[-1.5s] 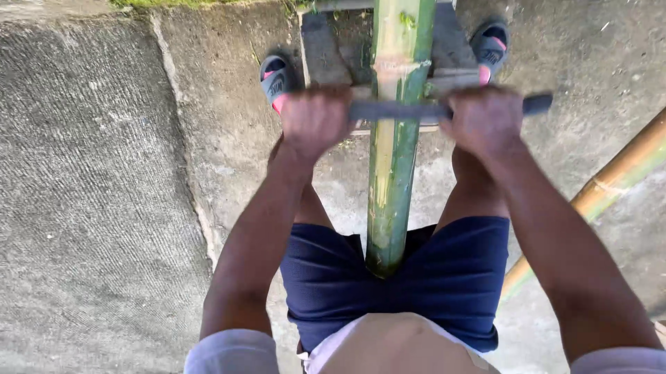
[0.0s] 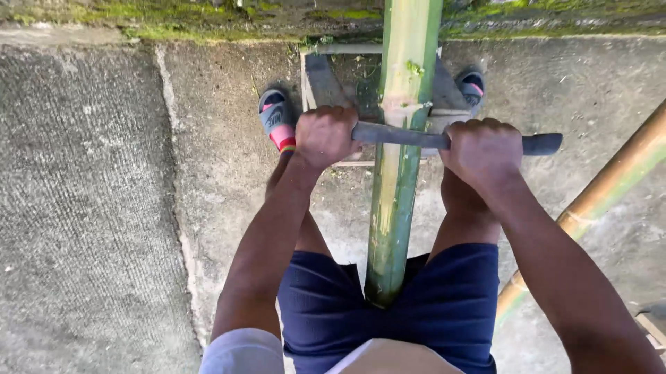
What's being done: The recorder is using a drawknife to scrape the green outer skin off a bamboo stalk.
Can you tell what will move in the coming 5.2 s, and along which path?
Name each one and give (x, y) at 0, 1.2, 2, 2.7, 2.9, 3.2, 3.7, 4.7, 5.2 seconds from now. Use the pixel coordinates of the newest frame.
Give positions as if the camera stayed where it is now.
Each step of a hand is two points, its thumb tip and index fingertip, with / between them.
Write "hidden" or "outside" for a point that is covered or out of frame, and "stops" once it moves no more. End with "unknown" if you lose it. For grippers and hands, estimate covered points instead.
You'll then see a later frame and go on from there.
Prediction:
dark metal drawknife blade: (421, 139) (419, 124) (415, 121) (421, 118) (421, 123) (418, 100) (418, 127) (421, 116) (414, 234)
left hand: (366, 124)/(345, 122) (354, 110)/(346, 108) (349, 119)/(347, 113) (362, 106)/(335, 117) (353, 108)/(342, 118) (348, 88)/(342, 98) (354, 113)/(347, 125) (359, 113)/(353, 116) (359, 233)/(350, 231)
right hand: (450, 138)/(460, 138) (444, 140)/(456, 128) (438, 136)/(445, 120) (443, 124)/(451, 118) (441, 133)/(447, 121) (440, 112)/(448, 103) (443, 129)/(450, 124) (453, 119)/(455, 114) (434, 237)/(439, 236)

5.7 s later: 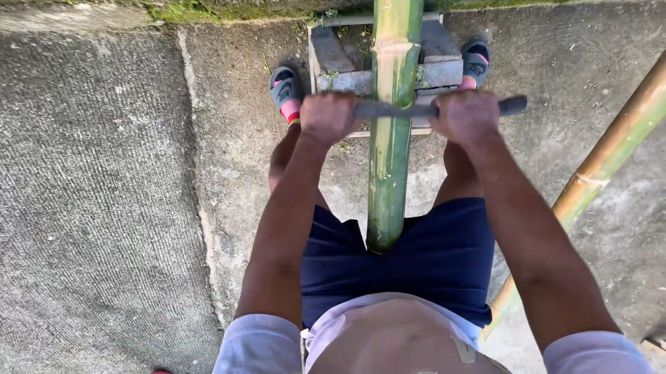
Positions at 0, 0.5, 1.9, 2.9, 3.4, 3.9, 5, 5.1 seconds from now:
dark metal drawknife blade: (411, 111) (415, 75) (416, 121) (415, 100) (416, 59) (415, 138) (411, 171) (411, 159)
left hand: (360, 109)/(352, 106) (357, 83)/(348, 70) (358, 121)/(353, 115) (354, 103)/(351, 98) (357, 64)/(349, 55) (357, 138)/(351, 134) (356, 167)/(350, 166) (355, 153)/(350, 153)
right hand: (432, 116)/(442, 114) (440, 81)/(446, 74) (442, 117)/(451, 121) (437, 101)/(445, 105) (441, 68)/(449, 58) (436, 140)/(442, 136) (430, 172)/(437, 173) (430, 164)/(437, 164)

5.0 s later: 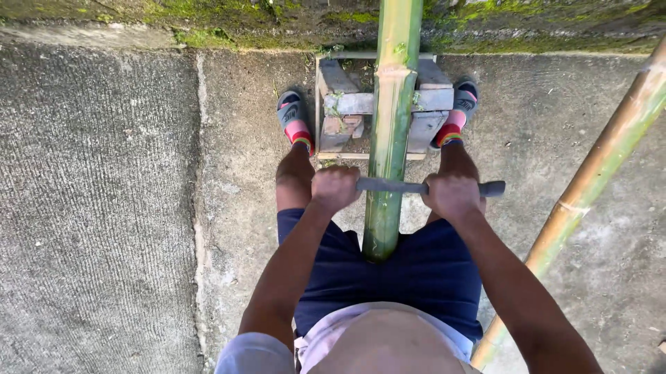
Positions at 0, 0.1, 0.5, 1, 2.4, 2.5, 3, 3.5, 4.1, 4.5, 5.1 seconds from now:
dark metal drawknife blade: (408, 187) (409, 176) (412, 104) (413, 96) (409, 157) (408, 173) (411, 120) (412, 87) (419, 25) (414, 88) (410, 149)
left hand: (357, 182)/(351, 181) (357, 169)/(351, 168) (356, 104)/(354, 98) (358, 99)/(353, 91) (361, 157)/(353, 152) (359, 169)/(352, 167) (358, 126)/(355, 118) (356, 90)/(350, 85) (358, 28)/(355, 23) (358, 97)/(352, 73) (358, 151)/(353, 147)
right hand: (426, 189)/(432, 190) (426, 181)/(432, 181) (434, 107)/(445, 109) (438, 98)/(445, 97) (432, 159)/(436, 158) (429, 174)/(434, 175) (431, 129)/(437, 127) (433, 95)/(441, 89) (441, 41)/(456, 40) (435, 97)/(447, 91) (431, 155)/(439, 151)

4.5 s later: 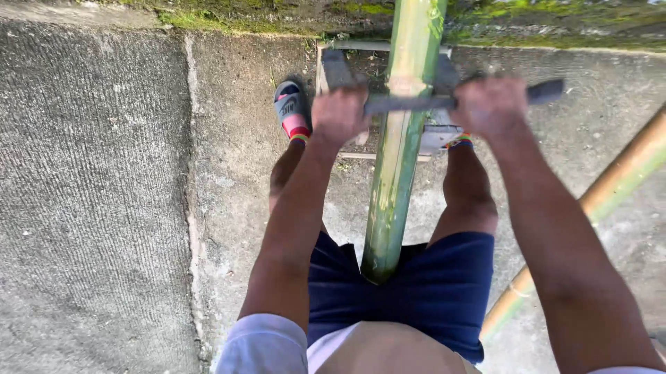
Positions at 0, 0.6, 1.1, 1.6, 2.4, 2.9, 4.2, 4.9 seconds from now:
dark metal drawknife blade: (429, 103) (420, 169) (434, 57) (417, 172) (430, 92) (415, 167) (417, 149) (415, 164)
left hand: (367, 110)/(361, 84) (364, 168)/(359, 163) (369, 60)/(364, 56) (361, 174)/(356, 168) (364, 88)/(362, 86) (360, 162)/(357, 158) (367, 144)/(355, 137) (364, 155)/(363, 153)
right hand: (451, 114)/(464, 108) (443, 177)/(452, 172) (460, 74)/(474, 76) (441, 179)/(446, 175) (450, 103)/(460, 101) (437, 175)/(443, 170) (440, 157)/(450, 153) (437, 167)/(441, 167)

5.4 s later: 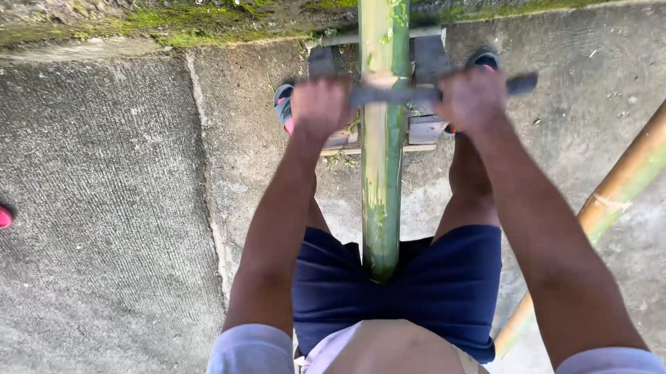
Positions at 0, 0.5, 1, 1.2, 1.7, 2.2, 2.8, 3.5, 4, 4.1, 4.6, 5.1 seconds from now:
dark metal drawknife blade: (408, 93) (404, 180) (414, 66) (409, 87) (401, 213) (406, 121) (407, 139) (408, 122) (408, 84) (406, 132) (406, 159) (411, 23)
left hand: (353, 91)/(340, 90) (349, 178)/(343, 177) (354, 74)/(339, 78) (350, 97)/(345, 84) (353, 215)/(344, 214) (354, 118)/(347, 115) (355, 142)/(344, 139) (354, 120)/(351, 115) (357, 76)/(340, 72) (348, 134)/(343, 135) (352, 159)/(345, 155) (354, 30)/(342, 20)
right hand: (431, 104)/(446, 100) (427, 182)/(432, 183) (440, 89)/(449, 78) (437, 109)/(445, 98) (422, 215)/(425, 212) (431, 131)/(436, 121) (433, 144)/(438, 138) (432, 131)/(442, 123) (436, 96)/(450, 91) (434, 134)/(443, 131) (432, 162)/(440, 159) (441, 40)/(452, 30)

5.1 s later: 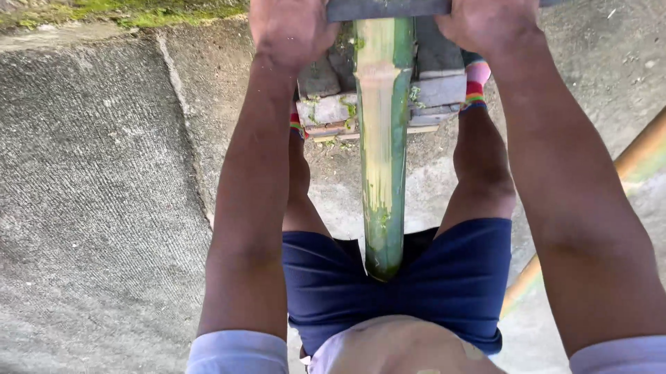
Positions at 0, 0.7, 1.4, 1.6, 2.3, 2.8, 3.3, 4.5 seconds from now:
dark metal drawknife blade: (406, 6) (403, 215) outside outside (400, 217) (401, 121) (406, 148) (403, 56)
left hand: (338, 19)/(322, 7) (354, 218)/(345, 214) outside outside (347, 219)/(341, 219) (331, 119)/(330, 125) (341, 145)/(334, 149) (326, 56)/(323, 63)
right hand: (442, 24)/(454, 11) (429, 213)/(433, 207) outside outside (447, 213)/(459, 207) (454, 126)/(458, 111) (445, 160)/(465, 127) (485, 5)/(489, 23)

